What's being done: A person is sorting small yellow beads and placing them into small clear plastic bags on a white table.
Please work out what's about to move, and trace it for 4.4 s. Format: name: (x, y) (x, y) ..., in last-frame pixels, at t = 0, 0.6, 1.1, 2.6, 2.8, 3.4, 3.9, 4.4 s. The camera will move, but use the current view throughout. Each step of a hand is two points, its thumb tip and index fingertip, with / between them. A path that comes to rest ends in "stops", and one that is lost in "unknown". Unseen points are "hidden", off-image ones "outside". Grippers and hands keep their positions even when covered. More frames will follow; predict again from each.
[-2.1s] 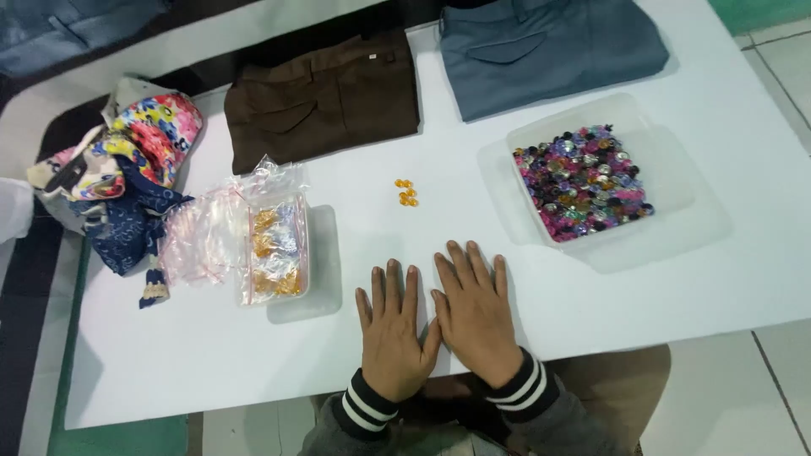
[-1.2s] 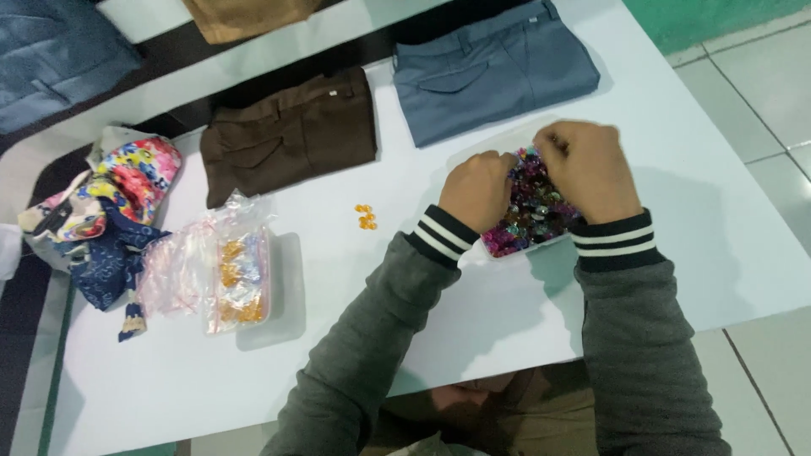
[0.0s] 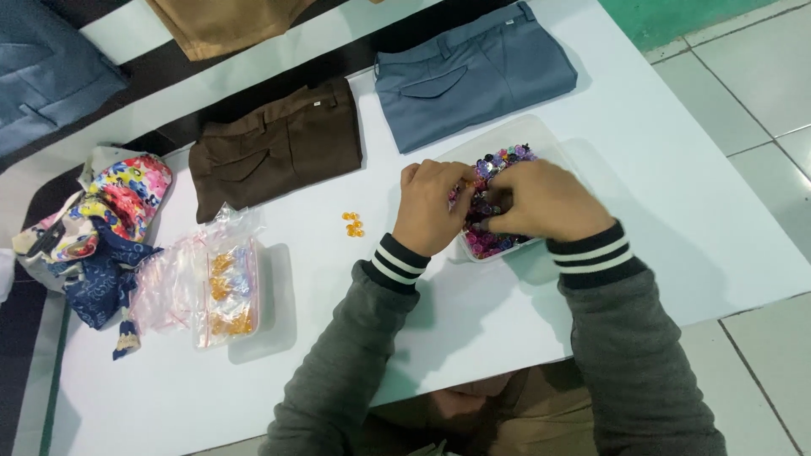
small clear zip bag: hidden hidden hidden hidden hidden (123, 321) (20, 350) (290, 178)
left hand: (470, 191)/(473, 179) (470, 190)/(477, 179) (434, 204)/(436, 196) (332, 312)/(318, 290) (276, 401)/(268, 407) (159, 326)/(132, 316) (20, 364)/(35, 347) (272, 191)/(286, 187)
right hand: (490, 219)/(494, 206) (483, 178)/(466, 151) (468, 151)/(462, 136) (352, 263)/(337, 241) (345, 262)/(336, 239) (346, 262)/(343, 235) (346, 255)/(343, 236) (320, 184)/(326, 180)

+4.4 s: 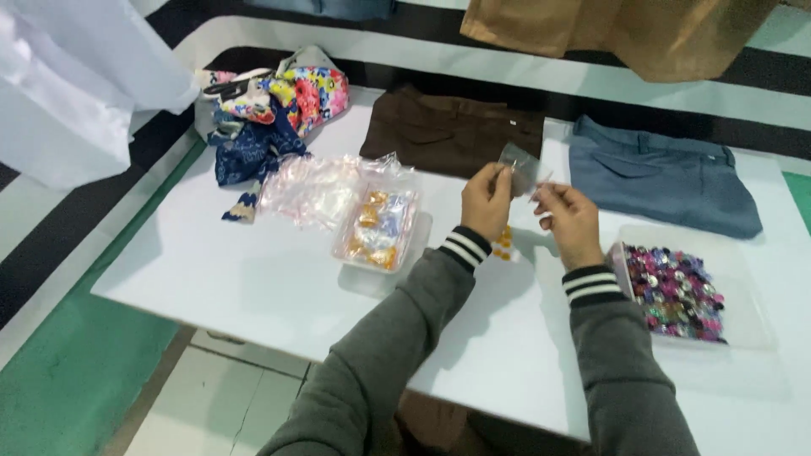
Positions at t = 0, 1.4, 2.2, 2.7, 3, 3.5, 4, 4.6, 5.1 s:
small clear zip bag: (520, 170) (521, 176) (524, 175) (528, 182) (551, 199) (548, 208) (536, 211) (538, 208) (487, 168)
left hand: (505, 170)/(512, 174) (538, 194)/(536, 197) (533, 200)/(542, 180) (535, 205)/(543, 177) (537, 223)/(559, 176) (555, 228)/(557, 186) (553, 227)/(552, 188) (547, 222)/(548, 190) (499, 171)/(484, 153)
right hand: (541, 189)/(540, 189) (541, 197)/(542, 185) (538, 201)/(547, 180) (544, 204)/(545, 183) (557, 198)/(549, 194) (556, 201)/(546, 214) (551, 208)/(539, 211) (550, 196)/(538, 200) (507, 225)/(505, 200)

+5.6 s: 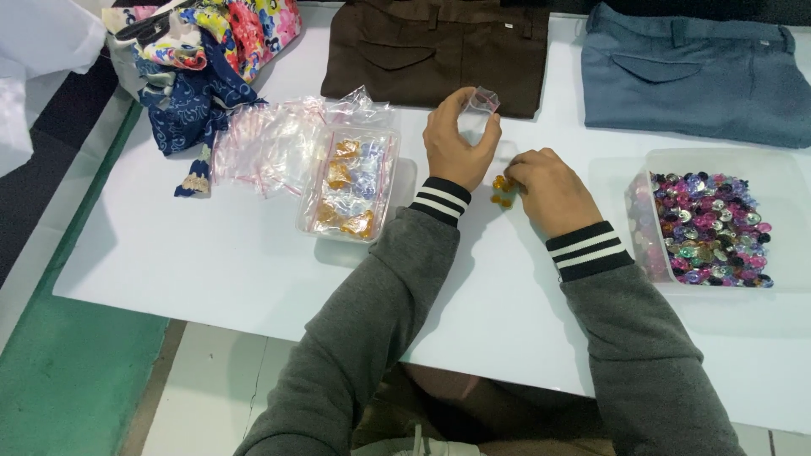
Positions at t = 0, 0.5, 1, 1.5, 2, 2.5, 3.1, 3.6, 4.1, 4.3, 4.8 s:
small clear zip bag: (478, 111) (523, 135) (522, 135) (488, 112) (517, 127) (541, 143) (516, 126) (502, 122) (519, 133) (533, 147) (539, 156)
left hand: (496, 117)/(475, 92) (539, 151)/(530, 110) (541, 146)/(529, 108) (507, 120)/(487, 93) (531, 142)/(517, 102) (554, 159)/(552, 118) (528, 137)/(516, 101) (519, 129)/(500, 96) (530, 146)/(519, 108) (544, 160)/(542, 121) (553, 169)/(553, 127)
right hand: (523, 185)/(509, 180) (569, 129)/(562, 121) (562, 132)/(549, 122) (523, 187)/(506, 197) (561, 137)/(549, 122) (561, 134)/(554, 120) (535, 157)/(530, 137) (515, 195)/(507, 192) (553, 141)/(547, 141) (566, 132)/(561, 132) (559, 134)/(556, 135)

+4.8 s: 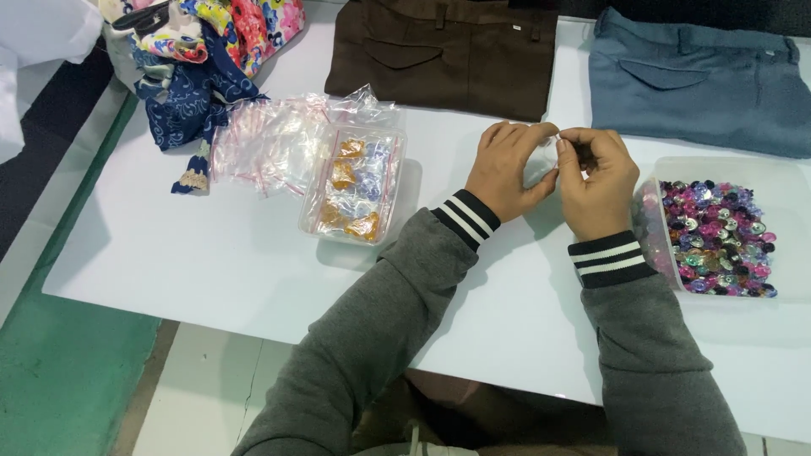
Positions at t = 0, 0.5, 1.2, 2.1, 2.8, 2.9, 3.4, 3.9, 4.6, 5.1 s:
small clear zip bag: (542, 158) (540, 155) (508, 127) (514, 133) (520, 138) (521, 138) (544, 158) (547, 161) (549, 161) (543, 156)
left hand: (555, 172)/(557, 130) (548, 170)/(552, 125) (523, 138)/(506, 100) (525, 144)/(512, 104) (533, 150)/(523, 109) (533, 151)/(524, 109) (559, 178)/(558, 132) (563, 178)/(561, 136) (562, 176)/(561, 136) (569, 173)/(558, 136)
right hand: (564, 137)/(561, 138) (554, 144)/(556, 139) (518, 204)/(509, 202) (533, 211)/(527, 203) (537, 205)/(530, 198) (543, 190)/(539, 182) (562, 151)/(565, 148) (568, 150)/(568, 148) (580, 142)/(584, 139) (577, 142)/(582, 138)

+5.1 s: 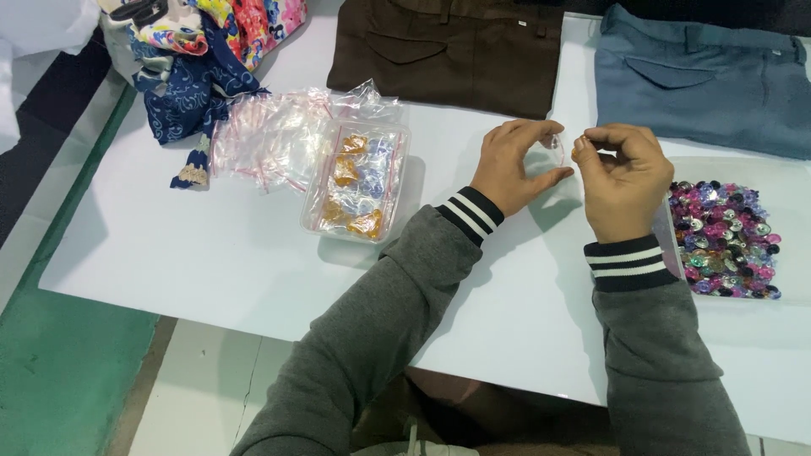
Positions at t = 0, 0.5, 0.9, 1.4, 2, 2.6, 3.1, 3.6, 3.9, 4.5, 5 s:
bunch of small yellow beads: hidden hidden (536, 160) (539, 173) (542, 187) (531, 169) (531, 167) (534, 167) (534, 166) (549, 160) (553, 159)
left hand: (572, 171)/(562, 133) (575, 172)/(564, 130) (569, 164)/(559, 124) (556, 160)/(552, 113) (535, 143)/(545, 141) (518, 128)/(525, 125) (519, 127)/(526, 125) (520, 128)/(528, 125) (522, 130)/(529, 127) (544, 152)/(549, 146) (539, 158)/(547, 133)
right hand: (581, 140)/(586, 135) (581, 139)/(583, 136) (565, 145)/(561, 142) (575, 142)/(569, 149) (567, 149)/(573, 127) (536, 186)/(537, 152) (528, 182)/(532, 181) (528, 181)/(534, 189) (531, 180)/(532, 189) (547, 164)/(543, 174) (560, 153)/(550, 163)

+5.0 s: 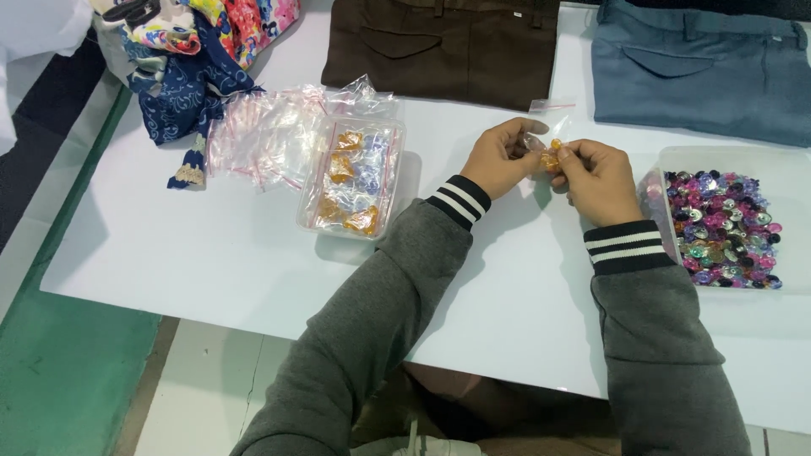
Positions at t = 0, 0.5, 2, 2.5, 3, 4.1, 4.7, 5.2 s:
small clear zip bag: (550, 136) (549, 137) (548, 135) (546, 143) (539, 161) (537, 171) (592, 142) (465, 100)
bunch of small yellow beads: (553, 156) (551, 163) (552, 154) (544, 168) (534, 182) (531, 194) (567, 161) (450, 137)
left hand: (539, 155)/(546, 129) (536, 162)/(548, 135) (536, 152)/(545, 136) (538, 165)/(554, 143) (542, 149)/(552, 148) (542, 142)/(549, 142) (541, 146)/(555, 144) (527, 128)/(538, 105)
right hand: (560, 150)/(550, 159) (560, 147)/(552, 155) (548, 163)/(548, 156) (555, 146)/(564, 137) (554, 139)/(564, 135) (550, 151)/(551, 156) (616, 130)/(619, 128) (489, 80)/(481, 81)

